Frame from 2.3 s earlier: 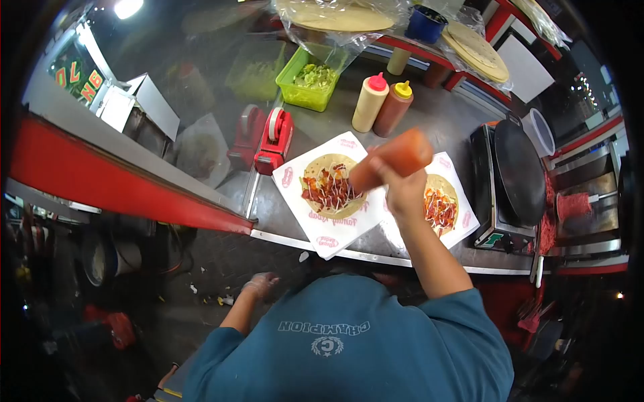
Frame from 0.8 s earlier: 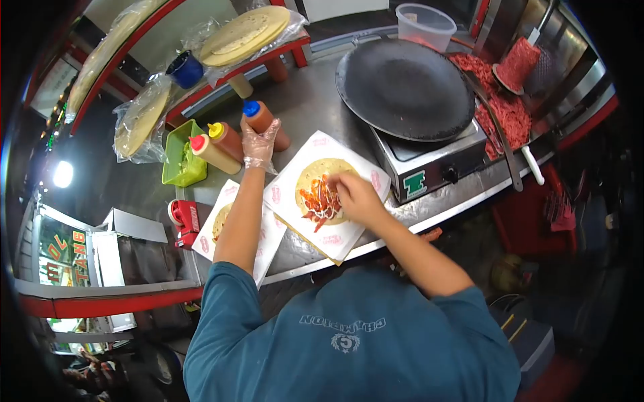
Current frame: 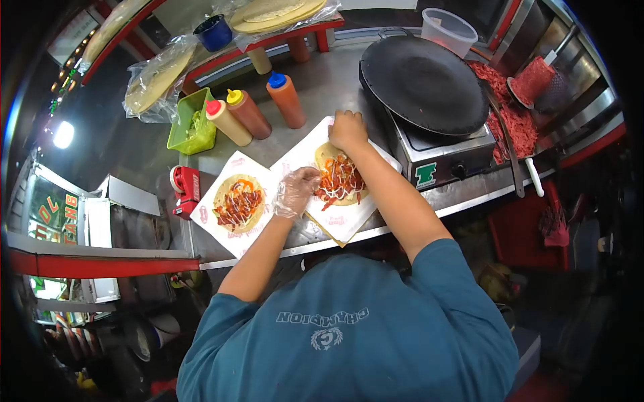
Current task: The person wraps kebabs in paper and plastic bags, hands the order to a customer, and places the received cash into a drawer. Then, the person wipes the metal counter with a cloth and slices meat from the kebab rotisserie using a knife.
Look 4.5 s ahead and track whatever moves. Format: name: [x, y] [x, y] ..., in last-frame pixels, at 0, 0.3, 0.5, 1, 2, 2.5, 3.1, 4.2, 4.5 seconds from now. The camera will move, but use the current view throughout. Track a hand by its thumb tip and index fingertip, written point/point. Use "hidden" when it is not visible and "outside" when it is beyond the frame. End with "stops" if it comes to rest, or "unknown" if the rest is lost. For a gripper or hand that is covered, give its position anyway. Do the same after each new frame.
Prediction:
tortilla filled with meat and sauce: [340, 176] [341, 176] [342, 163] [338, 174] [338, 196] hidden hidden hidden hidden
printed white kebab wrapper: [335, 181] [338, 179] [339, 177] [339, 186] [333, 215] [337, 187] [326, 182] [318, 191] [322, 171]
left hand: [317, 179]/[317, 173] [320, 191]/[320, 181] [322, 173]/[316, 171] [333, 189]/[333, 173] [325, 215]/[334, 199] [333, 182]/[326, 186] [328, 185]/[322, 171] [310, 191]/[306, 183] [311, 182]/[302, 177]
right hand: [332, 127]/[339, 119] [327, 128]/[340, 116] [328, 129]/[334, 122] [341, 161]/[346, 156] [342, 224]/[337, 218] [342, 177]/[340, 174] [343, 180]/[340, 175] [328, 200]/[323, 182] [330, 159]/[331, 149]

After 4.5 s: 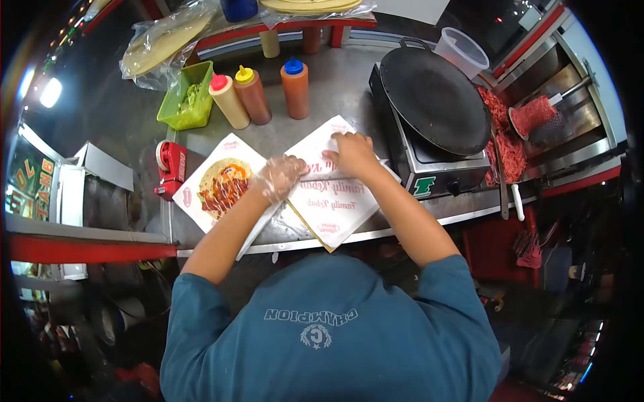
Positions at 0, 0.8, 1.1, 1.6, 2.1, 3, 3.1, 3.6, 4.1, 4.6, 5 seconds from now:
printed white kebab wrapper: [318, 167] [317, 181] [322, 175] [321, 186] [339, 161] [318, 178] [320, 168] [317, 172] [319, 175] [316, 169] [326, 147]
tortilla filled with meat and sauce: [225, 187] [225, 187] [225, 187] [225, 187] [225, 187] [225, 187] [225, 187] [225, 187] [225, 187] [225, 187] [240, 186]
left hand: [308, 178]/[299, 170] [314, 198]/[313, 183] [311, 212]/[308, 196] [314, 204]/[313, 186] [324, 210]/[313, 187] [315, 208]/[316, 202] [315, 207]/[311, 202] [309, 219]/[305, 217] [311, 196]/[307, 200] [254, 191]/[250, 187] [207, 197]/[207, 198]
right hand: [331, 156]/[332, 147] [196, 190]/[193, 171] [151, 191]/[151, 191] [284, 155]/[286, 162] [320, 193]/[319, 180] [334, 193]/[339, 189] [266, 175]/[268, 160] [162, 203]/[169, 205] [320, 183]/[321, 176] [314, 169]/[313, 151] [234, 149]/[238, 135]

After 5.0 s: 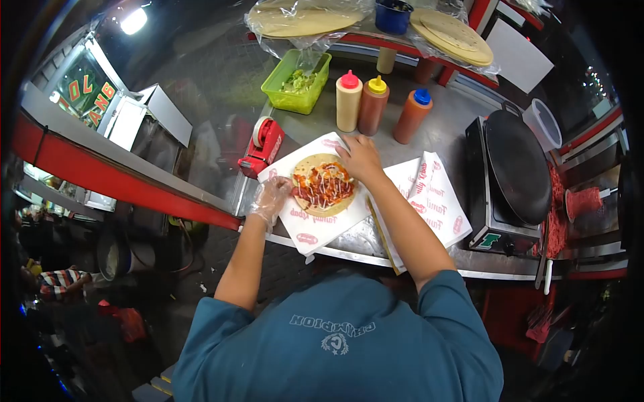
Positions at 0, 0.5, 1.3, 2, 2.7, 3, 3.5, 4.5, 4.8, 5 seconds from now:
tortilla filled with meat and sauce: [322, 185] [318, 185] [322, 190] [315, 187] [325, 200] [328, 195] [326, 193] [323, 209] [321, 211] [314, 209]
printed white kebab wrapper: [318, 192] [316, 191] [318, 193] [314, 192] [317, 194] [317, 194] [311, 201] [304, 231] stops
left hand: [290, 184]/[288, 185] [292, 186]/[286, 180] [293, 198]/[284, 190] [288, 197]/[282, 188] [289, 206]/[297, 196] [302, 205]/[299, 198] [308, 209]/[319, 200] [307, 223]/[311, 210] [304, 224]/[311, 213] [297, 226]/[306, 216]
right hand: [338, 150]/[344, 137] [332, 141]/[340, 132] [336, 144]/[343, 132] [336, 148]/[342, 134] [331, 145]/[340, 133] [325, 147]/[333, 135] [328, 167]/[324, 159] [310, 250]/[302, 241] [315, 235]/[310, 233] [309, 230]/[315, 226]

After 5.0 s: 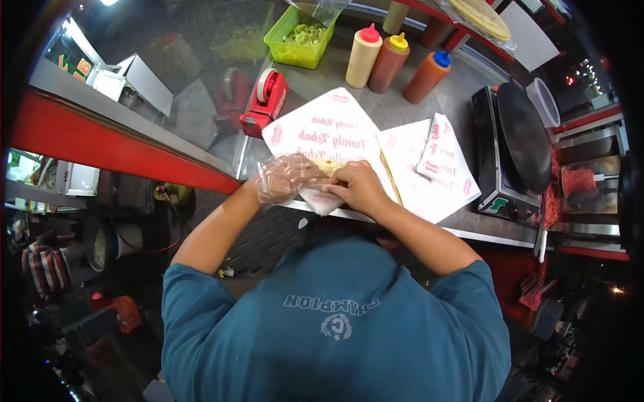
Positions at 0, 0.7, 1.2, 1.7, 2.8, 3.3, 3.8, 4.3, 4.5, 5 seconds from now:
tortilla filled with meat and sauce: [326, 168] [321, 156] [340, 175] hidden hidden hidden hidden hidden hidden hidden
printed white kebab wrapper: [321, 191] [324, 169] [323, 197] [330, 146] [316, 152] [324, 178] [315, 154] [313, 144] [315, 144] [322, 137]
left hand: [310, 187]/[320, 175] [321, 137]/[325, 141] [321, 194]/[336, 179] [329, 149]/[322, 147] [288, 157]/[290, 164] [311, 190]/[309, 174] [306, 165]/[300, 154] [299, 151]/[300, 141] [316, 160]/[309, 138] [315, 157]/[308, 141]
right hand: [326, 190]/[332, 186] [336, 168]/[339, 161] [335, 205]/[333, 199] [338, 140]/[342, 137] [338, 155]/[335, 150] [344, 181]/[336, 173] [331, 152]/[324, 140] [326, 151]/[323, 143] [322, 148]/[321, 141] [239, 134]/[245, 141]

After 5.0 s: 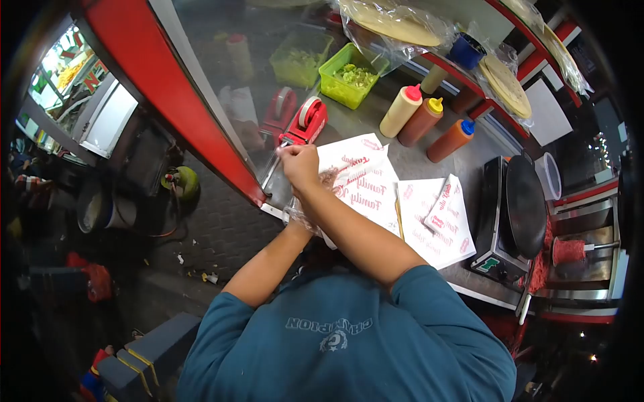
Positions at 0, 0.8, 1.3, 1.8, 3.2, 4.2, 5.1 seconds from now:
printed white kebab wrapper: [347, 174] [363, 158] [376, 167] [359, 181] [354, 178] stops
left hand: [336, 191]/[334, 174] [342, 190]/[341, 175] [373, 181]/[371, 161] [351, 204]/[346, 204] [343, 192]/[331, 192] [539, 119]/[534, 110] [432, 179]/[427, 162]
right hand: [277, 150]/[280, 158] [356, 184]/[352, 180] [376, 180]/[386, 155] [369, 206]/[380, 205] [407, 173]/[418, 161] [430, 237]/[435, 225] [526, 272]/[533, 264]

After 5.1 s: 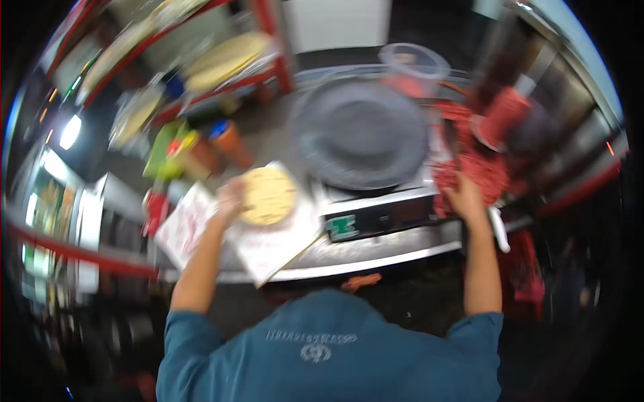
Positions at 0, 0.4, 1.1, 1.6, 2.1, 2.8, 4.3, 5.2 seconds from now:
small round tortilla with brown spots: [267, 195] [273, 211] stops
metal tongs: [454, 161] [463, 176] [417, 244] [461, 159] [465, 140] [449, 117] [448, 141] [442, 108]
left hand: [242, 186]/[236, 176] [148, 173]/[149, 171] [169, 154]/[162, 153] [154, 182]/[147, 167] [189, 247]/[182, 236] [200, 264]/[193, 258] [278, 219]/[273, 216] [222, 242]/[216, 235]
right hand: [448, 191]/[455, 174] [470, 187]/[465, 185] [406, 275]/[415, 260] [456, 179]/[454, 176] [466, 159]/[469, 166] [453, 125]/[455, 134] [456, 157]/[455, 159] [455, 127]/[455, 129]

